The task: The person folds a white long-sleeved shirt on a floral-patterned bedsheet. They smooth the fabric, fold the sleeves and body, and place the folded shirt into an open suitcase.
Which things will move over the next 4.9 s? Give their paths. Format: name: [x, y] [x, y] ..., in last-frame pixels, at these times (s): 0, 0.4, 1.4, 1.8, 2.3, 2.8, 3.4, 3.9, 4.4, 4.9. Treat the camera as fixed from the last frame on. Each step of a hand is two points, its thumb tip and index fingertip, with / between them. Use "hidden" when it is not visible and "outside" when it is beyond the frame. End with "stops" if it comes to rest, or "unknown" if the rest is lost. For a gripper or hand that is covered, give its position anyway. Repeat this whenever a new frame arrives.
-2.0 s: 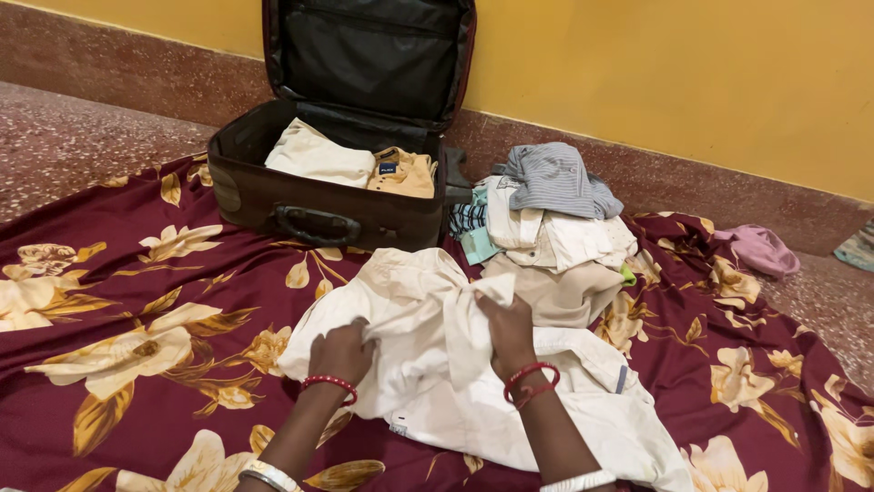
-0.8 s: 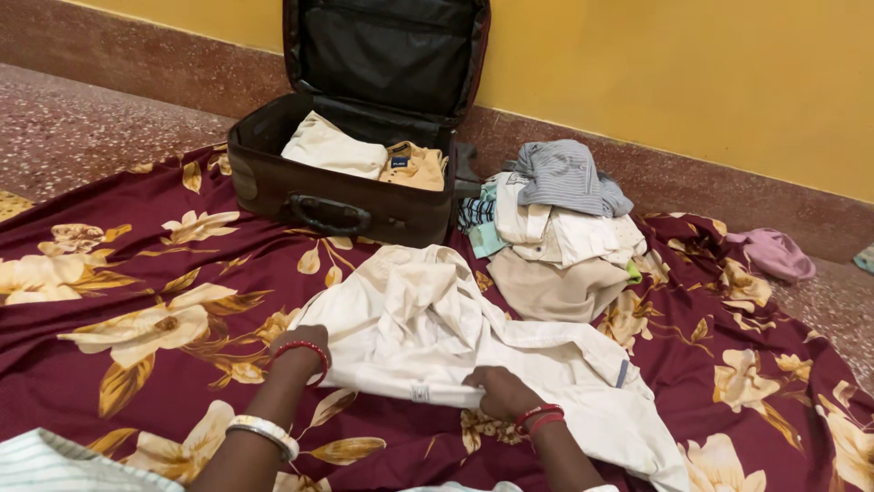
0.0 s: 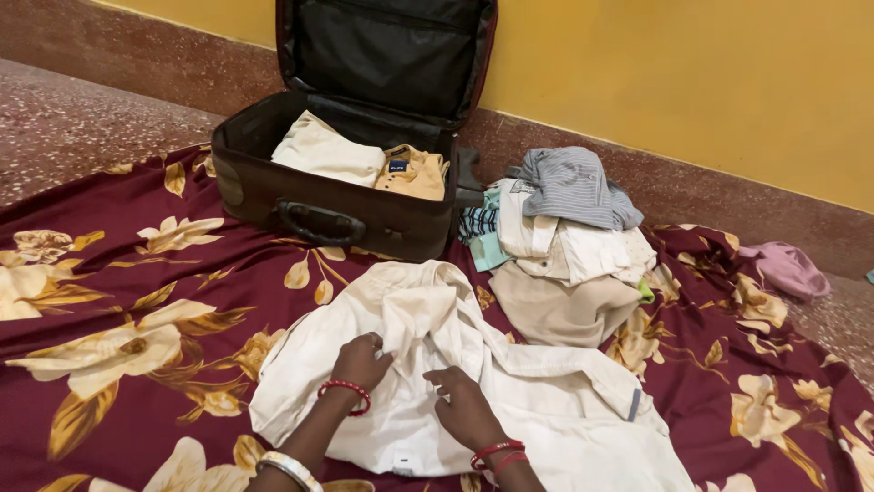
white long-sleeved shirt: [462, 372] [449, 357] [461, 381] [465, 379] [456, 382] [471, 389] stops
left hand: [394, 354]/[382, 351] [446, 405]/[446, 395] [439, 345]/[439, 339] [417, 321]/[418, 332] [436, 330]/[437, 340] [418, 308]/[418, 319] [442, 342]/[437, 344] [441, 355]/[431, 334] [428, 344]/[413, 360] [407, 297]/[408, 294]
right hand: [441, 402]/[426, 376] [456, 363]/[453, 349] [469, 340]/[458, 329] [486, 332]/[475, 334] [464, 344]/[476, 336] [511, 322]/[508, 314] [460, 345]/[481, 334] [496, 313]/[482, 305] [500, 344]/[492, 313] [511, 334]/[524, 290]

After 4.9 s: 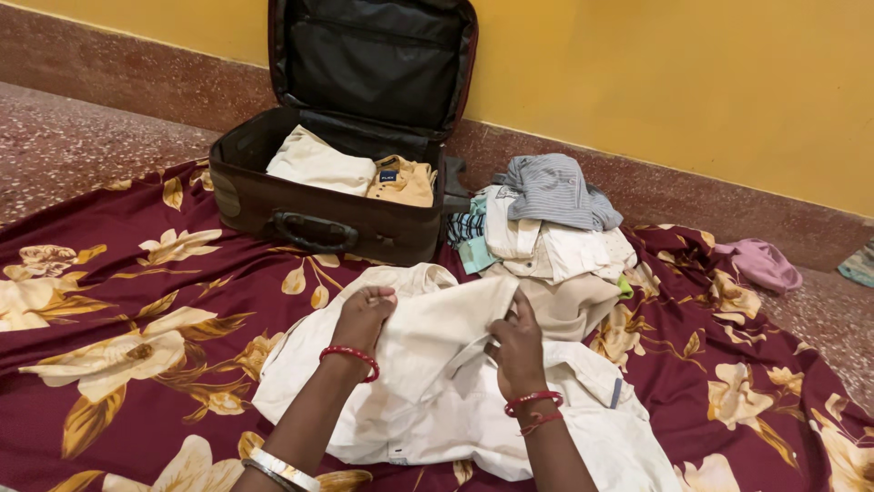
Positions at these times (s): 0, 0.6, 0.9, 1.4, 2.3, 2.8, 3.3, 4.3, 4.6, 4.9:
left hand: [397, 298]/[398, 296] [393, 293]/[393, 279] [414, 315]/[393, 292] [394, 291]/[397, 290] [371, 360]/[358, 331] [362, 379]/[347, 362] [329, 355]/[320, 352] [343, 393]/[362, 374] [342, 403]/[358, 395] [374, 389]/[360, 378]
right hand: [493, 329]/[505, 288] [475, 329]/[474, 317] [488, 320]/[482, 321] [449, 336]/[449, 337] [453, 369]/[459, 342] [462, 403]/[470, 374] [496, 395]/[504, 391] [459, 447]/[445, 427] [474, 449]/[458, 438] [482, 417]/[474, 405]

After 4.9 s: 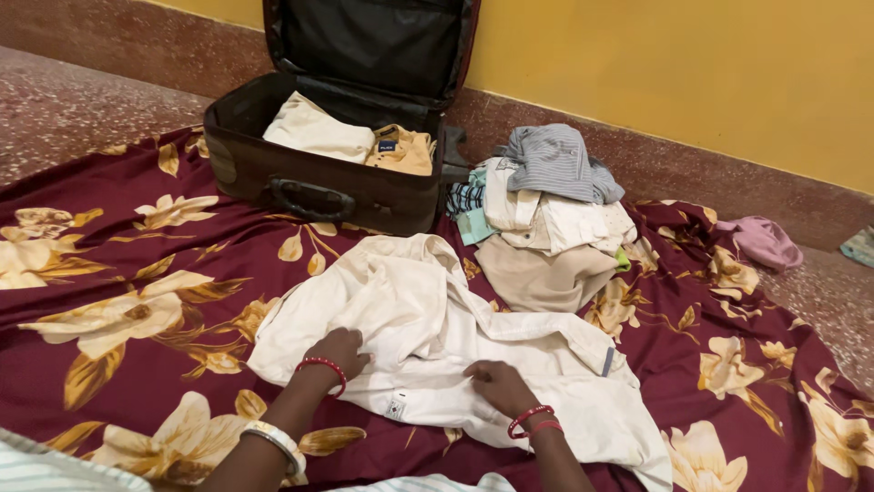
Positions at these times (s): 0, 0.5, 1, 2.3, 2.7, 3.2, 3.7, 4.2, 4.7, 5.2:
white long-sleeved shirt: [453, 353] [449, 348] [434, 346] [426, 353] [425, 354] [425, 345] [422, 339] [435, 342] [443, 343] [442, 345]
left hand: [370, 359]/[356, 348] [364, 338]/[351, 304] [369, 316]/[353, 295] [345, 293]/[341, 287] [370, 340]/[341, 290] [379, 328]/[370, 291] [384, 350]/[380, 314] [373, 347]/[376, 323] [387, 271]/[365, 269] [404, 300]/[397, 303]
right hand: [476, 387]/[468, 376] [468, 377]/[468, 360] [450, 320]/[447, 312] [420, 312]/[425, 314] [421, 326]/[424, 305] [440, 273]/[443, 283] [423, 323]/[427, 319] [470, 249]/[466, 237] [468, 270]/[470, 274] [465, 274]/[465, 273]

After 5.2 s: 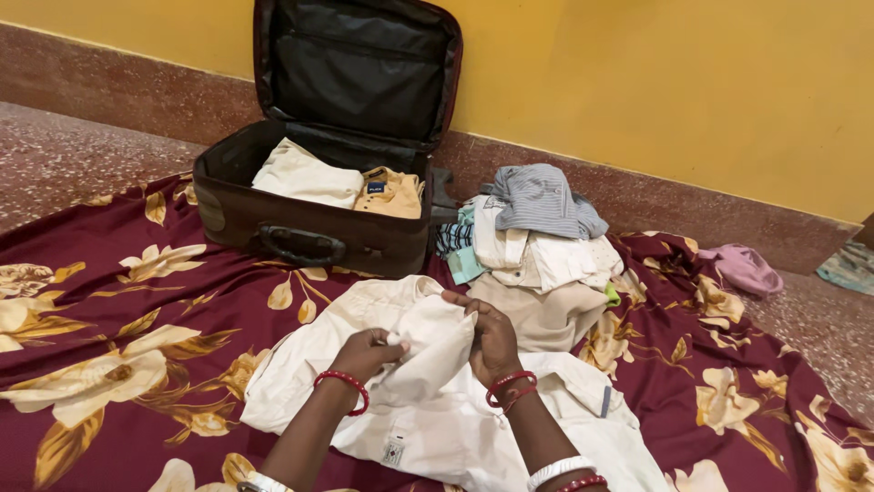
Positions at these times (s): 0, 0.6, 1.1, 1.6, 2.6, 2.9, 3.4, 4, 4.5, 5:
white long-sleeved shirt: [445, 391] [451, 405] [455, 411] [460, 411] [460, 411] [462, 409] [458, 410] [455, 406] [453, 405] [448, 409]
left hand: [405, 346]/[398, 349] [387, 318]/[379, 319] [407, 317]/[405, 320] [409, 353]/[404, 305] [431, 362]/[421, 344] [428, 342]/[423, 325] [421, 340]/[421, 299] [414, 352]/[392, 313] [402, 364]/[403, 340] [408, 356]/[410, 344]
right hand: [465, 318]/[466, 317] [451, 341]/[444, 339] [489, 337]/[487, 322] [492, 336]/[479, 324] [494, 341]/[490, 321] [495, 338]/[490, 320] [471, 375]/[489, 318] [467, 359]/[473, 340] [467, 383]/[466, 338] [443, 392]/[457, 346]

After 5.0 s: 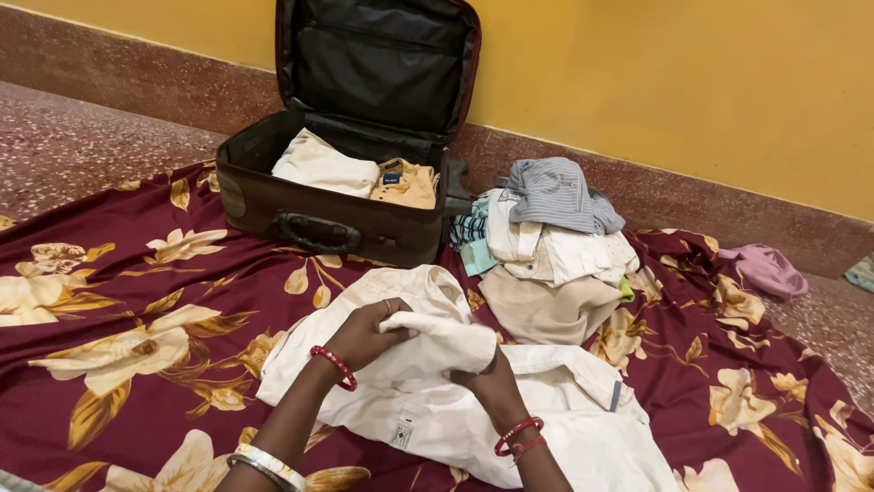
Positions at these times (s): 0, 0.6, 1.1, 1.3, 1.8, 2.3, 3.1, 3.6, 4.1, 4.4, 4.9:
left hand: [413, 335]/[416, 324] [390, 328]/[369, 320] [399, 365]/[404, 302] [395, 350]/[395, 316] [380, 311]/[364, 286] [360, 380]/[330, 360] [352, 371]/[333, 375] [346, 364]/[335, 360] [380, 380]/[361, 347] [380, 374]/[367, 357] [343, 311]/[351, 330]
right hand: [447, 372]/[462, 329] [461, 330]/[460, 318] [458, 334]/[455, 316] [448, 332]/[445, 319] [431, 339]/[431, 335] [410, 398]/[429, 389] [415, 407]/[430, 426] [414, 417]/[428, 427] [391, 425]/[432, 394] [382, 440]/[400, 363] [413, 355]/[409, 334]

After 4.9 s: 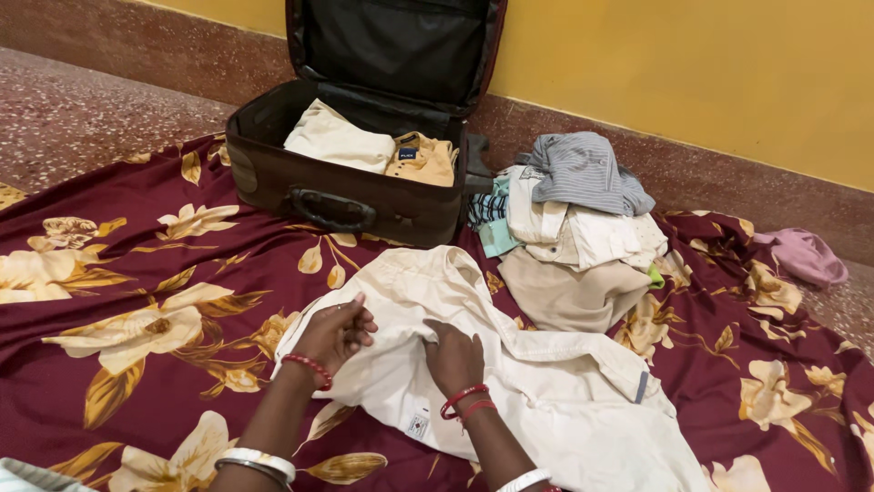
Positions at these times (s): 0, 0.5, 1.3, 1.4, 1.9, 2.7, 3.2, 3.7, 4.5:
white long-sleeved shirt: [483, 372] [487, 370] [473, 363] [474, 363] [472, 365] [471, 363] [474, 361] [473, 357] [469, 349]
left hand: [358, 297]/[367, 317] [369, 346]/[384, 353] [362, 352]/[343, 337] [362, 343]/[338, 326] [411, 362]/[410, 333] [440, 386]/[441, 367] [444, 380]/[443, 366] [471, 412]/[472, 395] [611, 417]/[608, 389]
right hand: [430, 344]/[427, 322] [430, 347]/[423, 315] [398, 417]/[402, 380] [414, 404]/[418, 376] [498, 395]/[484, 373] [575, 401]/[572, 381] [601, 403]/[609, 395] [627, 436]/[621, 413] [640, 399]/[633, 390]

